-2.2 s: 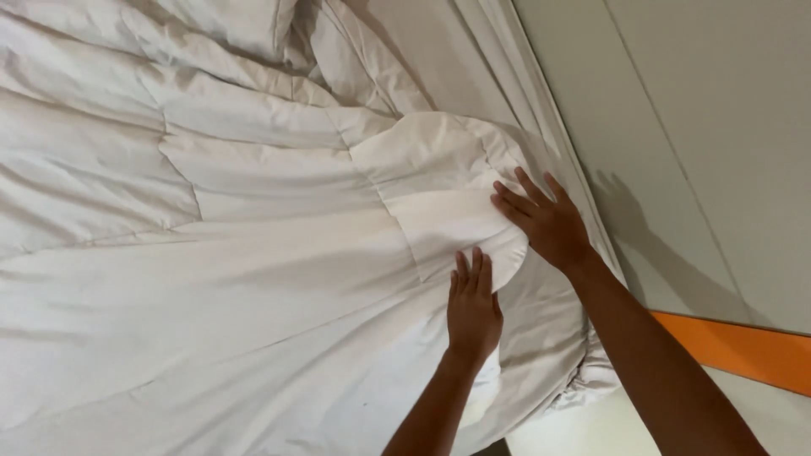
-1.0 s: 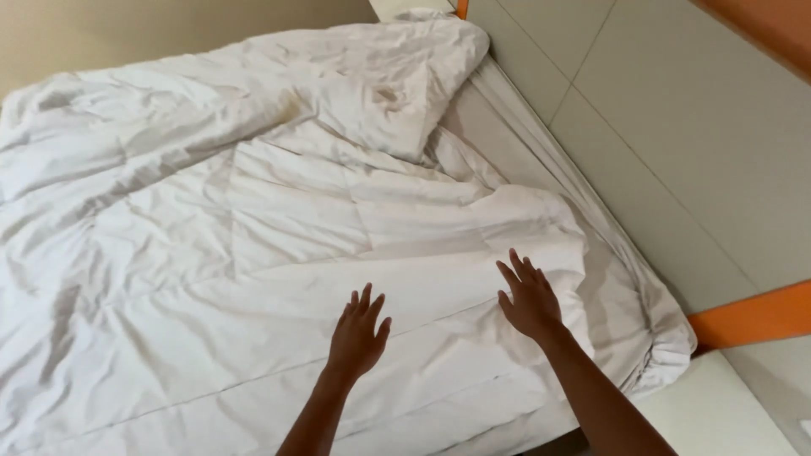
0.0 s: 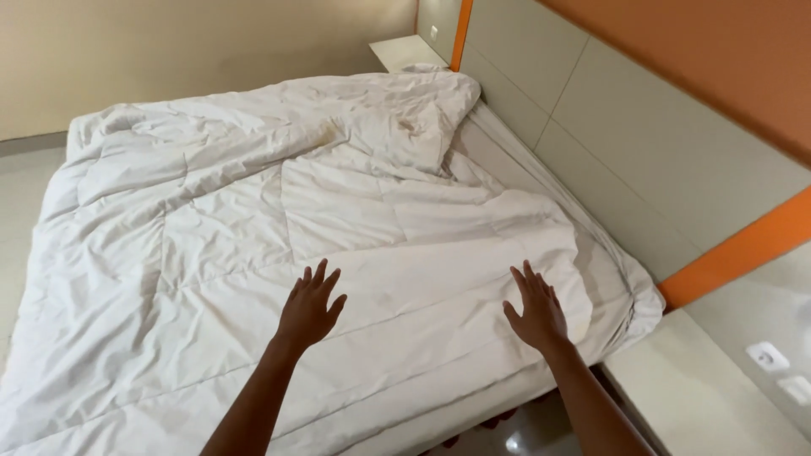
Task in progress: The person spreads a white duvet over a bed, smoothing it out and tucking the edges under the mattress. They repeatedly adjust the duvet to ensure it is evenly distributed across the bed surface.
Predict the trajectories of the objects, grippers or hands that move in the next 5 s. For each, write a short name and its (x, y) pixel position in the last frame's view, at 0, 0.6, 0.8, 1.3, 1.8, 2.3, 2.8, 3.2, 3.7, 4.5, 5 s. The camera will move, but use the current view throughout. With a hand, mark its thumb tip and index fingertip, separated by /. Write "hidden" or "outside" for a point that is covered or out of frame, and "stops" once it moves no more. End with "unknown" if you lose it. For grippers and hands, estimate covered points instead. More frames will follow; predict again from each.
left hand: (343, 296)/(336, 268) (231, 352)/(227, 316) (175, 369)/(173, 331) outside outside outside outside outside outside outside outside
right hand: (505, 304)/(514, 266) (420, 356)/(438, 313) (372, 367)/(391, 321) (237, 401)/(256, 351) (146, 397)/(164, 349) (105, 366)/(123, 321) (70, 331)/(85, 289) (14, 300)/(37, 261) (20, 238)/(39, 205) (86, 152)/(104, 130) (103, 127)/(121, 108)

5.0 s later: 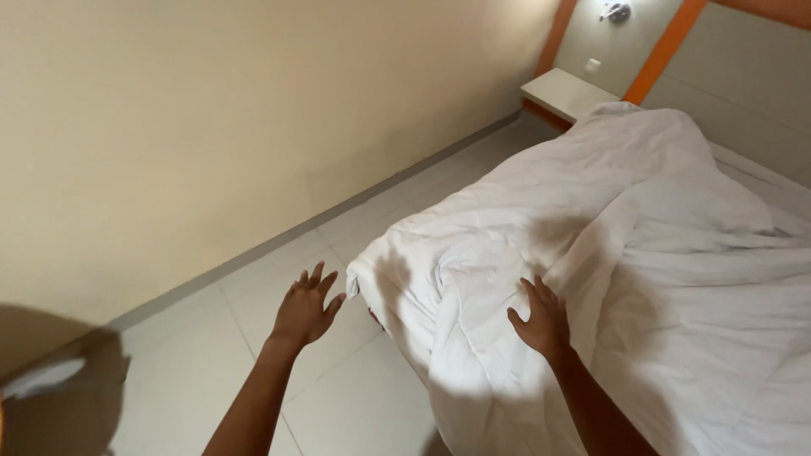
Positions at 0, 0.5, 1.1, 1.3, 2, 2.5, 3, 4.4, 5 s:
white quilted duvet: (634, 291) (634, 291) (634, 291) (634, 291) (634, 291) (546, 336) (548, 335) (689, 376) (689, 376)
left hand: (341, 296)/(332, 272) (370, 193)/(367, 178) (419, 165)/(422, 155) (426, 174)/(433, 166) (425, 284)/(442, 274) (463, 291)/(476, 284) (428, 260)/(445, 258) (389, 250)/(400, 248) (376, 183)/(390, 177)
right hand: (510, 311)/(524, 278) (493, 233)/(511, 208) (501, 219)/(526, 204) (493, 241)/(519, 229) (449, 313)/(475, 310) (489, 315)/(506, 309) (499, 330)/(511, 318) (408, 282)/(431, 268) (420, 238)/(443, 221)

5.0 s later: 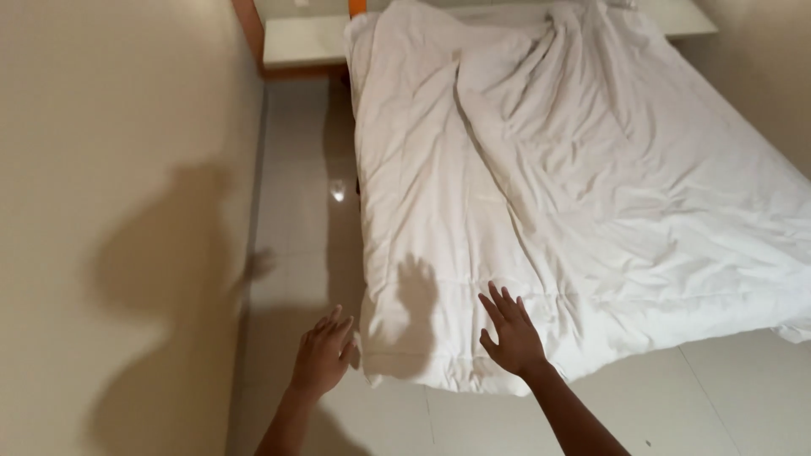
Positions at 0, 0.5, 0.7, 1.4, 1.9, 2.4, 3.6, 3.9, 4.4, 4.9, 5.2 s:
left hand: (352, 343)/(350, 318) (311, 278)/(305, 253) (291, 240)/(287, 216) (251, 128)/(251, 109) (234, 95)/(238, 79) (262, 65)/(267, 50) outside outside outside outside outside
right hand: (483, 332)/(481, 294) (461, 277)/(466, 238) (442, 249)/(444, 212) (386, 156)/(393, 123) (352, 123)/(363, 96) (365, 99)/(376, 76) (391, 30)/(405, 12) (396, 19)/(410, 2) (410, 11)/outside (423, 6)/outside (429, 6)/outside

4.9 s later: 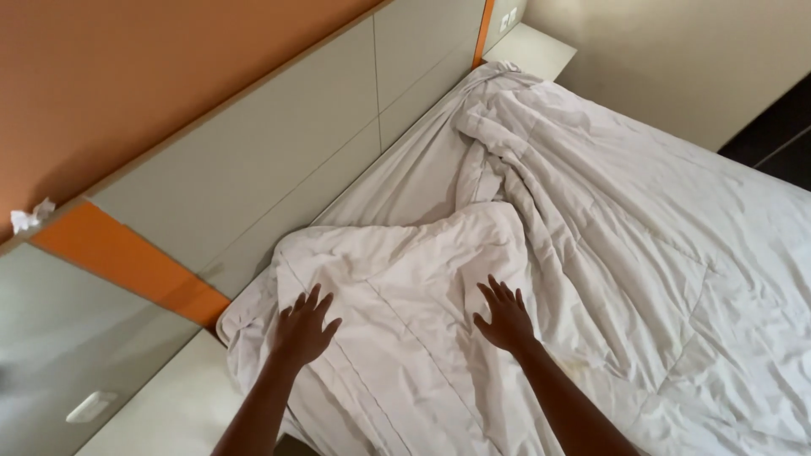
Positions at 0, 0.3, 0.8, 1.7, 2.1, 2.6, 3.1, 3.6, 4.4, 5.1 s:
white quilted duvet: (602, 298) (602, 298) (602, 298) (494, 279) (498, 282) (489, 273) (507, 284) (516, 286) (490, 264) (452, 244)
left hand: (338, 322)/(328, 295) (333, 300)/(327, 276) (342, 283)/(340, 266) (379, 267)/(379, 246) (390, 271)/(387, 246) (375, 284)/(382, 273) (398, 299)/(390, 297) (419, 293)/(413, 272) (373, 256)/(379, 246) (311, 246)/(308, 232)
right hand: (475, 317)/(480, 282) (468, 298)/(475, 266) (447, 289)/(458, 266) (412, 295)/(416, 269) (408, 300)/(415, 272) (417, 275)/(416, 253) (433, 308)/(430, 288) (430, 308)/(429, 289) (402, 261)/(403, 242) (347, 251)/(350, 234)

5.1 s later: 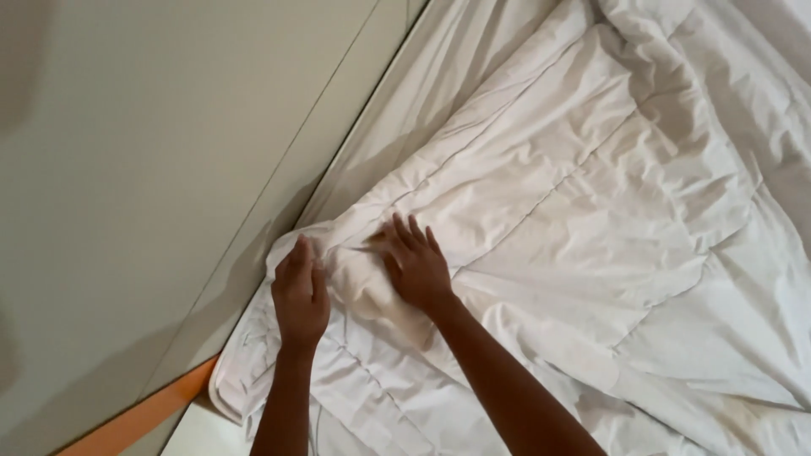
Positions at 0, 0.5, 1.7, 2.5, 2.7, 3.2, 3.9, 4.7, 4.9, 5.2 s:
white quilted duvet: (608, 253) (609, 263) (605, 301) (576, 306) (574, 302) (574, 305) (604, 310) (740, 303) stops
left hand: (318, 265)/(306, 238) (329, 293)/(293, 271) (339, 354)/(331, 321) (368, 407)/(367, 320) (372, 375)/(370, 311) (369, 353)/(368, 312) (322, 415)/(326, 389) outside outside outside
right hand: (385, 256)/(385, 223) (394, 301)/(386, 261) (369, 368)/(377, 316) (382, 398)/(408, 330) (377, 399)/(406, 325) (380, 380)/(400, 325) (371, 429)/(358, 396) outside outside outside

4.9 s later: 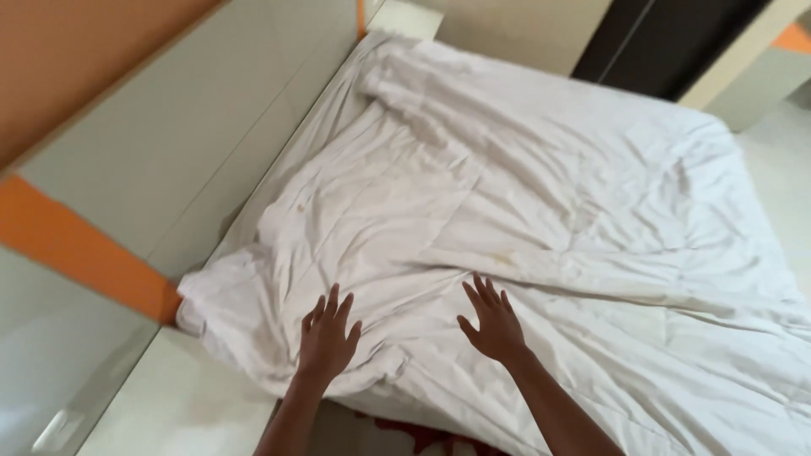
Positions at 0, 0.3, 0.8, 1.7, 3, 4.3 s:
white quilted duvet: (532, 228) (532, 228) (532, 228) (532, 228) (532, 228) (563, 269)
left hand: (358, 325)/(349, 295) (402, 337)/(395, 304) (494, 357)/(481, 321) (639, 329)/(631, 295) (629, 370)/(605, 344) (569, 350)/(568, 341)
right hand: (459, 318)/(466, 281) (525, 337)/(533, 296) (654, 367)/(664, 322) (786, 363)/(799, 324) (712, 334)/(698, 301) (603, 357)/(595, 325)

